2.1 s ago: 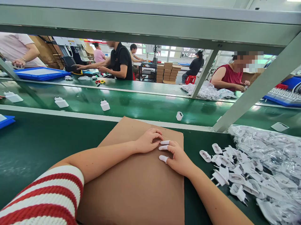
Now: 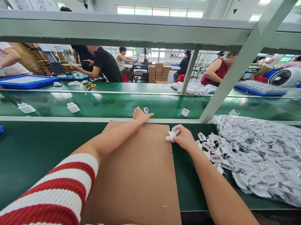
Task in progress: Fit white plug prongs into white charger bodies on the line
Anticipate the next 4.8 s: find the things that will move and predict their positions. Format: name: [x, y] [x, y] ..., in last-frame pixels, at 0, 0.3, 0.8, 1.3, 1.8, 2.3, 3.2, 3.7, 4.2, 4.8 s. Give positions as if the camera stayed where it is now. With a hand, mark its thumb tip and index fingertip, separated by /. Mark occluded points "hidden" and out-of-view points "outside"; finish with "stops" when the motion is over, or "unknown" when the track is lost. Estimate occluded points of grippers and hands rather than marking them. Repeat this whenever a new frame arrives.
white charger body: [146, 111] [143, 109] [153, 134] [151, 134] [149, 136] [148, 137] [151, 136] [133, 111] [129, 111] [129, 111]
white charger body: [185, 112] [185, 112] [185, 112] [185, 112] [185, 112] [185, 112] [185, 112] [185, 112] [142, 113] [154, 134]
white plug prong cap: [172, 134] [170, 131] [166, 129] [154, 128] [150, 135] [149, 134] [153, 133] [132, 107] [128, 109] [128, 109]
left hand: [152, 114]/[140, 107] [146, 110]/[144, 109] [159, 141]/[158, 135] [159, 143]/[158, 139] [159, 143]/[158, 142] [158, 143]/[156, 141] [160, 141]/[158, 137] [138, 110]/[132, 111] [142, 113]/[143, 110] [157, 139]/[158, 134]
right hand: [167, 137]/[172, 131] [165, 132]/[168, 128] [166, 129]/[167, 128] [160, 134]/[160, 130] [160, 138]/[156, 138] [162, 137]/[158, 136] [159, 136]/[157, 131] [205, 143]/[203, 139] [187, 141]/[186, 133] [193, 147]/[188, 142]

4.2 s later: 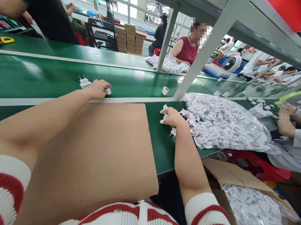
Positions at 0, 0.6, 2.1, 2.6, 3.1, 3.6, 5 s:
white charger body: [108, 91] [129, 118] [132, 121] [129, 121] [128, 120] hidden [73, 89]
white charger body: [165, 91] [165, 91] [165, 91] [165, 91] [165, 91] [165, 91] [123, 121]
white plug prong cap: [165, 114] [162, 119] [120, 117] [118, 119] [123, 118] hidden [69, 84]
white plug prong cap: hidden hidden [152, 110] [152, 110] [152, 110] [153, 109] [128, 118]
left hand: [111, 94]/[112, 89] [132, 122]/[132, 117] [132, 125]/[129, 126] [132, 126]/[127, 127] [133, 125]/[131, 122] unknown
right hand: [161, 121]/[161, 114] [167, 126]/[163, 121] [136, 120]/[131, 123] [136, 120]/[131, 123] [134, 120]/[130, 110] [152, 111]/[153, 107] [134, 119]/[126, 118]

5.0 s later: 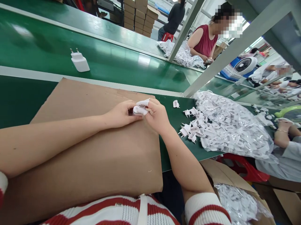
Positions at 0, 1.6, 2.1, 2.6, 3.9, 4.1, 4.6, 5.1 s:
white charger body: [137, 112] hidden hidden outside stops
white plug prong cap: [176, 104] hidden [162, 92] [156, 99] [149, 105] stops
right hand: [146, 111]/[137, 108] [165, 102]/[172, 97] [159, 92]/[160, 90] [152, 101]/[149, 97] [149, 108]/[148, 103] [148, 109]/[147, 104] [145, 108]/[148, 99] [144, 107]/[146, 103]

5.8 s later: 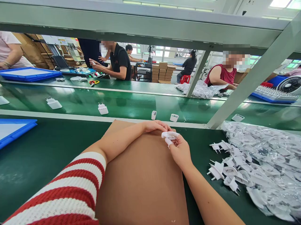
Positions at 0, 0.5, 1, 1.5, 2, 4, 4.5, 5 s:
white charger body: [154, 115] [154, 115] [144, 112] [162, 144] [154, 143] [146, 114] stops
white charger body: [174, 117] [174, 117] [174, 117] [174, 117] [174, 117] [130, 112] [160, 137] [159, 141]
white plug prong cap: [168, 136] [171, 139] [174, 140] [172, 138] [157, 141] [146, 111] stops
white plug prong cap: hidden hidden hidden hidden hidden [187, 132] [178, 136] [176, 136]
left hand: [167, 132]/[165, 133] [170, 131]/[169, 131] [148, 114]/[142, 110] [164, 149]/[165, 139] [165, 148]/[160, 146] [137, 113]/[132, 107] [166, 138]/[165, 133] [167, 148]/[164, 140]
right hand: [166, 138]/[166, 134] [173, 142]/[170, 140] [168, 140]/[169, 138] [170, 137]/[170, 135] [167, 145]/[161, 143] [185, 133]/[185, 127] [181, 142]/[175, 134] [172, 136]/[173, 134]

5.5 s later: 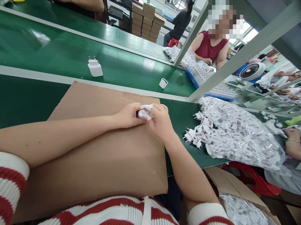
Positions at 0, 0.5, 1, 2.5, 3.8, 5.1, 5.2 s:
white charger body: [142, 115] [139, 115] [139, 116] [114, 63] [50, 59] stops
white charger body: [163, 83] [163, 83] [163, 83] [163, 83] [147, 115] [145, 117] [145, 117]
white plug prong cap: [145, 113] [141, 113] [140, 115] [114, 58] [43, 50] stops
white plug prong cap: hidden hidden hidden [174, 118] [160, 111] [149, 115] [149, 115]
left hand: [150, 121]/[143, 118] [148, 121]/[142, 118] [146, 122]/[141, 118] [131, 69]/[120, 68] [150, 122]/[149, 115] [150, 123]/[147, 121] [151, 123]/[147, 121]
right hand: [150, 116]/[142, 112] [151, 118]/[142, 114] [152, 117]/[145, 118] [174, 125]/[174, 118] [157, 117]/[158, 107] [152, 117]/[146, 114] [153, 118]/[147, 116]

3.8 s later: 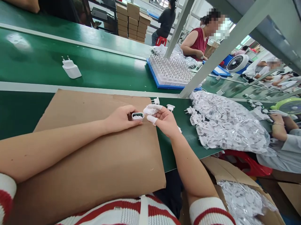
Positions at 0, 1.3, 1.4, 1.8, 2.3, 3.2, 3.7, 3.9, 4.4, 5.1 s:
white charger body: [138, 116] [136, 118] [137, 119] [138, 118] [140, 118] [139, 117] [133, 109] [135, 110] [146, 85] [138, 82]
white plug prong cap: [150, 111] [140, 116] [140, 116] [140, 115] [141, 114] [140, 107] [130, 102] [133, 104] [147, 82] [138, 78]
white plug prong cap: [156, 101] [156, 101] [156, 101] [156, 101] [156, 101] [156, 101] [160, 101] [161, 101] [160, 106] [162, 106]
left hand: [142, 123]/[141, 116] [142, 124]/[139, 122] [143, 124]/[140, 122] [144, 123]/[140, 120] [145, 124]/[143, 115] [143, 115]/[147, 112] [139, 110]/[135, 102] [141, 112]/[137, 104] [148, 90]/[147, 83] [154, 90]/[161, 80]
right hand: [148, 117]/[149, 107] [144, 118]/[137, 115] [145, 118]/[139, 117] [141, 115]/[138, 110] [139, 118]/[139, 111] [141, 123]/[140, 109] [149, 109]/[151, 101] [155, 110]/[155, 106] [162, 111]/[162, 106] [166, 110]/[162, 106]

